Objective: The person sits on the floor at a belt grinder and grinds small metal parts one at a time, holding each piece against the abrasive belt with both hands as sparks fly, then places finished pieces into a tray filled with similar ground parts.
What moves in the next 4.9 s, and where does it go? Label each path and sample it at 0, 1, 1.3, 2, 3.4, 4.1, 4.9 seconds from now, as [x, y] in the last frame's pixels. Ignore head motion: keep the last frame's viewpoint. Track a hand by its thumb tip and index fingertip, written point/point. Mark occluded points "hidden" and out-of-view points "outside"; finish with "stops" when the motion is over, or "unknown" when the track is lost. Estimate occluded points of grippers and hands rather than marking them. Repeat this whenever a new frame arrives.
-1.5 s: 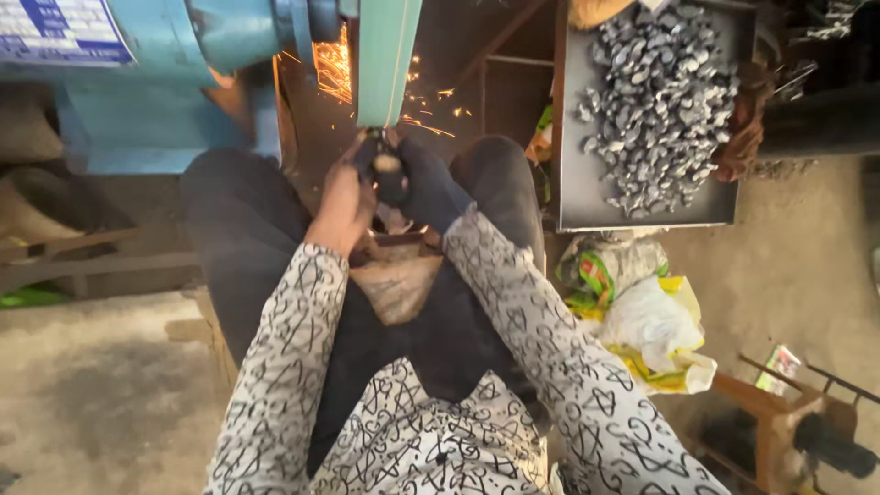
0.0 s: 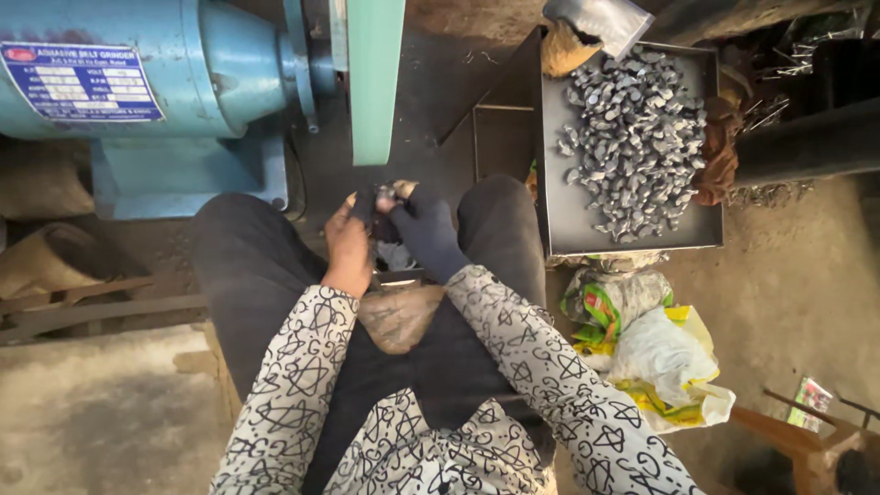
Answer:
small silver metal part: hidden hidden hidden [359, 215] [382, 186] [382, 203] [375, 178]
left hand: [364, 193]/[374, 186] [373, 206]/[374, 183] [415, 271]/[415, 238] [343, 200]/[357, 193] [370, 204]/[370, 184] [368, 197]/[373, 186] [377, 192]/[382, 182]
right hand: [385, 199]/[387, 185] [385, 208]/[382, 203] [536, 148]/[533, 148] [374, 221]/[369, 226] [393, 189]/[387, 195] [391, 206]/[386, 202] [387, 198]/[384, 210]

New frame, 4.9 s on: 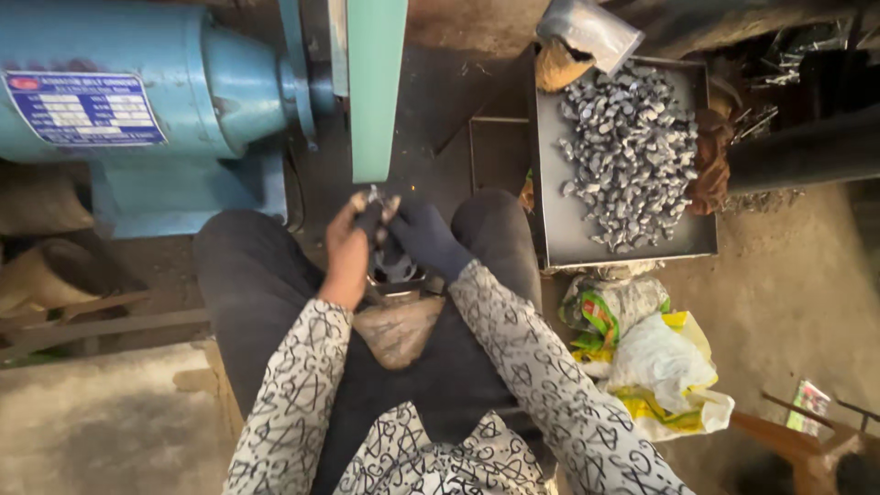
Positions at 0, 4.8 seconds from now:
right hand: [385, 212]/[382, 224] [353, 222]/[335, 221]

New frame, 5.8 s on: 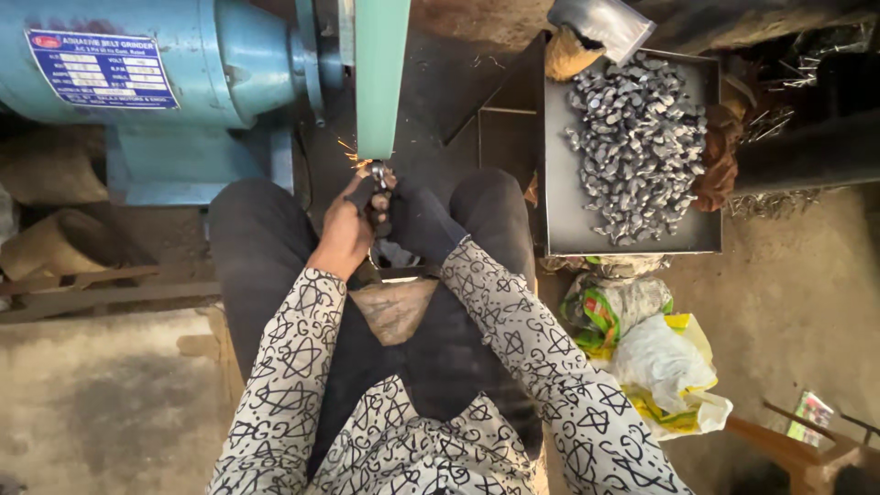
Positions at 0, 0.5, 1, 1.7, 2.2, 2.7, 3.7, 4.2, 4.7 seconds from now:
small silver metal part: hidden hidden hidden hidden hidden hidden [380, 200] [374, 194] [380, 175]
left hand: [368, 180]/[385, 177] [373, 191]/[382, 181] [371, 184]/[380, 174] [376, 189]/[381, 181] [390, 195]/[389, 171] [379, 183]/[387, 177] [375, 214]/[370, 184] [362, 196]/[375, 188] [372, 181]/[385, 174]
right hand: [389, 180]/[385, 188] [389, 196]/[386, 193] [399, 176]/[388, 183] [394, 201]/[391, 200] [404, 159]/[400, 164] [387, 194]/[384, 205] [394, 194]/[392, 191] [381, 201]/[375, 211] [389, 179]/[379, 190]

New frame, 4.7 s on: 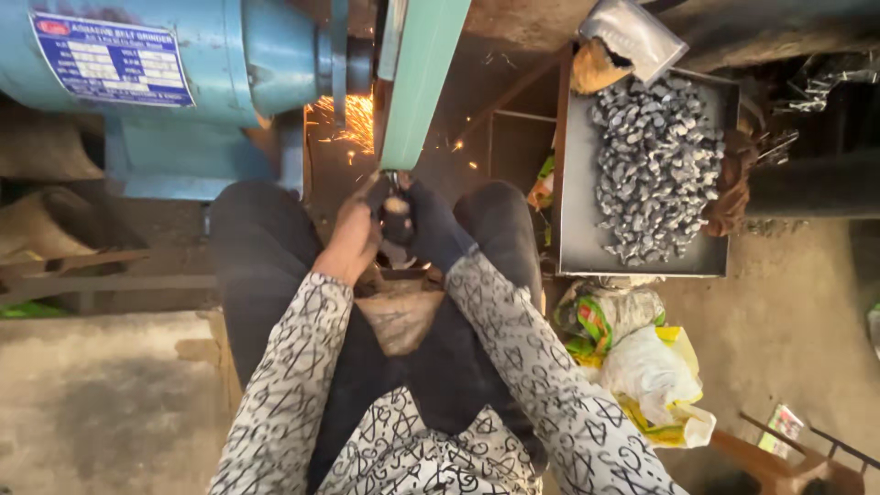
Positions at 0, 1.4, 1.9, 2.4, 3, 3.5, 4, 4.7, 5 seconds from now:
small silver metal part: hidden hidden hidden hidden hidden [374, 218] [398, 176] [383, 223] [408, 173]
left hand: [384, 184]/[397, 177] [379, 190]/[389, 185] [390, 200]/[397, 181] [389, 218]/[395, 195] [434, 265]/[442, 244] [367, 201]/[373, 192] [382, 191]/[400, 187] [379, 204]/[386, 190] [409, 199]/[414, 176]
right hand: [400, 181]/[389, 192] [404, 203]/[407, 191] [408, 202]/[407, 201] [414, 209]/[412, 199] [572, 125]/[574, 123] [385, 222]/[379, 226] [407, 185]/[400, 198] [395, 210]/[391, 207] [421, 168]/[414, 169]

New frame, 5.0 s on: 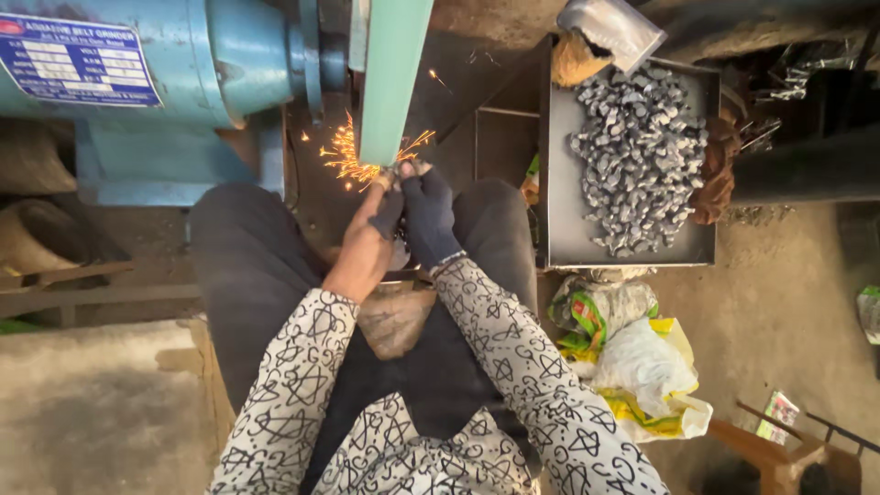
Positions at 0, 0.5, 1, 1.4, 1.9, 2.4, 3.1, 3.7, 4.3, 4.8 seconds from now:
small silver metal part: [392, 172] [387, 194] [390, 174] [376, 173] hidden hidden hidden hidden hidden hidden
small silver metal part: hidden hidden hidden hidden hidden hidden [380, 177] [369, 221] [384, 181] [380, 174]
left hand: [393, 198]/[398, 175] [367, 194]/[377, 188] [377, 198]/[385, 177] [370, 187]/[379, 178] [385, 274]/[391, 238] [369, 214]/[379, 195] [362, 187]/[381, 187] [361, 204]/[368, 192] [389, 190]/[390, 175] [369, 193]/[372, 180]
right hand: [404, 166]/[398, 168] [380, 212]/[385, 204] [406, 166]/[397, 171] [381, 191]/[374, 200] [556, 143]/[556, 128] [398, 206]/[403, 180] [388, 182]/[377, 190] [382, 208]/[378, 218] [406, 185]/[398, 203] [404, 176]/[398, 172]

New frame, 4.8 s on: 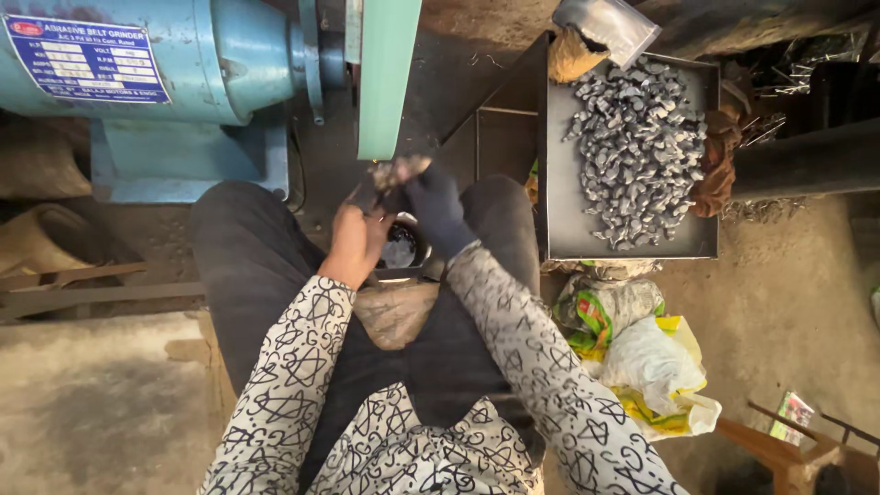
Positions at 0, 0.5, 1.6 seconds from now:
left hand: [371, 191]/[374, 178] [373, 195]/[378, 170] [392, 245]/[402, 214]
right hand: [405, 173]/[399, 169] [388, 198]/[384, 208] [550, 138]/[557, 128]

